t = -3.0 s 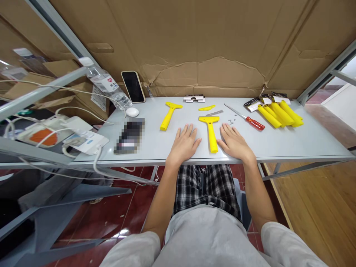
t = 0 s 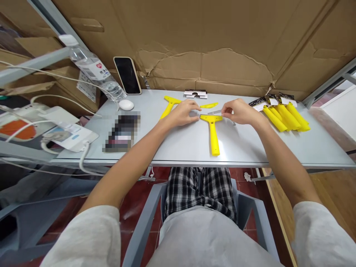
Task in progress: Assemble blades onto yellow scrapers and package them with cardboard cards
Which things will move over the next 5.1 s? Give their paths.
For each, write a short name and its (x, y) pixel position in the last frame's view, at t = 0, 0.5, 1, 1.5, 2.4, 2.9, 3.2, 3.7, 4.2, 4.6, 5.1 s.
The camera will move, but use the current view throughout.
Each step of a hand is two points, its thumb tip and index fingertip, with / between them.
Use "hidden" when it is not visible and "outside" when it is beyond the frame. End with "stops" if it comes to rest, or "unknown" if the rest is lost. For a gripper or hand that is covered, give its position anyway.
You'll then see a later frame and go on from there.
left hand: (198, 118)/(202, 113) (200, 119)/(204, 116) (201, 119)/(206, 116) (201, 118)/(205, 117) (202, 119)/(205, 117) (202, 119)/(205, 117) (202, 119)/(205, 118) (202, 118)/(204, 118) (199, 118)/(202, 115) (193, 136)/(191, 126) (196, 134)/(196, 126)
right hand: (224, 115)/(223, 116) (209, 113)/(209, 113) (208, 115)/(207, 116) (207, 115)/(206, 117) (213, 115)/(206, 118) (213, 116)/(205, 118) (214, 115)/(205, 117) (217, 111)/(210, 112) (234, 137)/(229, 128) (228, 146)/(228, 132) (227, 145)/(228, 133)

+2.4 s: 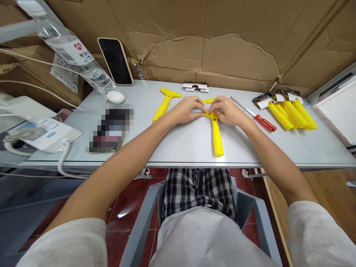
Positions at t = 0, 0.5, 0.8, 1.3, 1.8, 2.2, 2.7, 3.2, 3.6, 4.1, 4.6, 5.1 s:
yellow scraper: (216, 131) (217, 131) (217, 131) (217, 131) (216, 130) (216, 131) (216, 131) (215, 131) (208, 129) (209, 127) (208, 127) (212, 122)
left hand: (203, 115)/(207, 113) (204, 115)/(207, 113) (203, 115)/(207, 114) (203, 115)/(206, 114) (200, 114)/(204, 110) (193, 134)/(192, 122) (198, 132)/(196, 123) (221, 122)/(212, 112) (211, 126)/(214, 112) (213, 122)/(211, 118) (209, 124)/(210, 119) (219, 125)/(217, 120)
right hand: (216, 111)/(207, 114) (216, 112)/(207, 114) (216, 112)/(207, 113) (220, 106)/(212, 108) (238, 136)/(233, 125) (232, 145)/(232, 130) (231, 144)/(231, 130) (230, 145)/(231, 130) (231, 145)/(230, 131) (231, 145)/(231, 131) (235, 143)/(231, 133) (245, 119)/(239, 115)

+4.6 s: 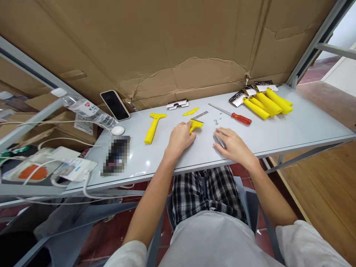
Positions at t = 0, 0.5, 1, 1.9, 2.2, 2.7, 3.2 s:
yellow scraper: (190, 135) (185, 131) (181, 130) stops
left hand: (191, 132)/(192, 127) (193, 132)/(192, 128) (191, 129)/(186, 123) (192, 131)/(187, 127) (191, 131)/(187, 127) (191, 131)/(187, 126) (189, 128)/(184, 124)
right hand: (215, 143)/(212, 135) (223, 119)/(219, 117) (226, 119)/(225, 121) (187, 116)/(194, 117) (185, 117)/(193, 118) (185, 117)/(193, 111) (198, 115)/(207, 116)

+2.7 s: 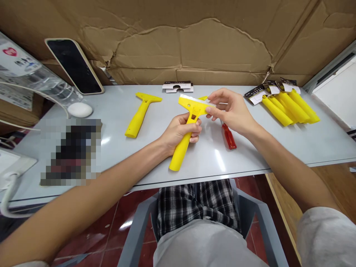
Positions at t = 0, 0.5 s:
right hand: (200, 110)/(207, 102) (212, 109)/(220, 111)

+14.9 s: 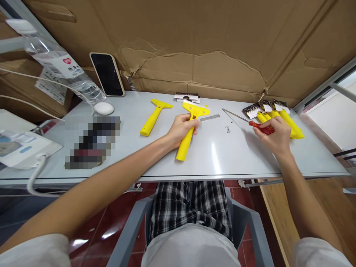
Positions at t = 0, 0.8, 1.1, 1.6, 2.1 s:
yellow scraper: (190, 129) (194, 136) (198, 142) (205, 140) (204, 141)
red-handled screwdriver: (250, 123) (243, 126) stops
left hand: (203, 125)/(196, 123) (203, 128)/(196, 125) (206, 132)/(199, 135) (205, 129)/(198, 137) (193, 150)/(194, 137)
right hand: (254, 126)/(261, 128) (214, 127)/(211, 124) (212, 130)/(210, 126) (216, 126)/(211, 123) (214, 149)/(216, 136)

